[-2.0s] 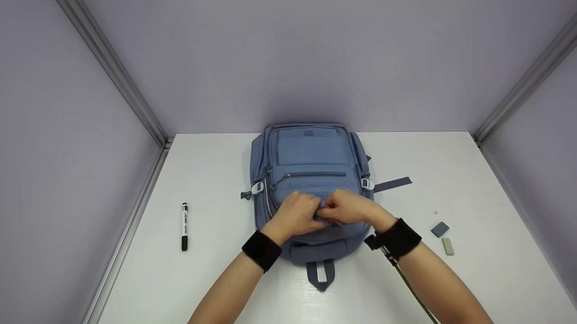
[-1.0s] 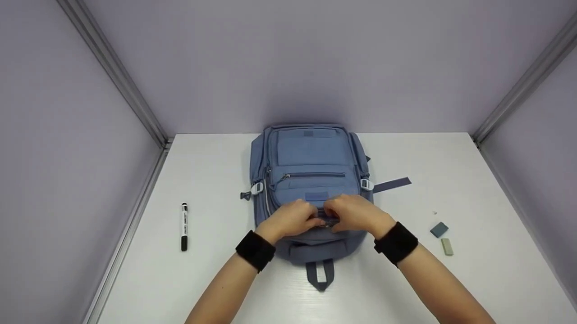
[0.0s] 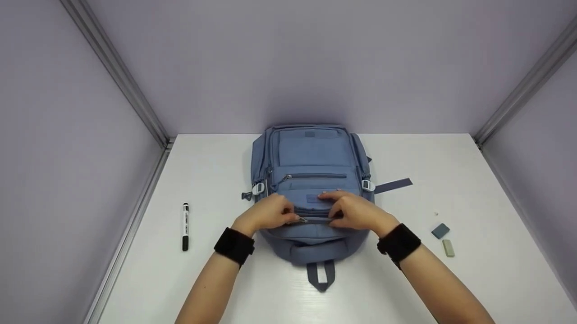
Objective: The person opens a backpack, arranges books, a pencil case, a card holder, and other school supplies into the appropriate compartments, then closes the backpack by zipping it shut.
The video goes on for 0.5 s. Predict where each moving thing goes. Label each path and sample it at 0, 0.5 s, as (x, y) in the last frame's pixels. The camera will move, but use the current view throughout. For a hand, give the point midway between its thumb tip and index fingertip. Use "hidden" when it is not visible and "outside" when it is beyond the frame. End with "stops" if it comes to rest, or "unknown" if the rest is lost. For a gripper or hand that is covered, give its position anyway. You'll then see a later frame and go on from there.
left hand: (296, 218) (278, 218)

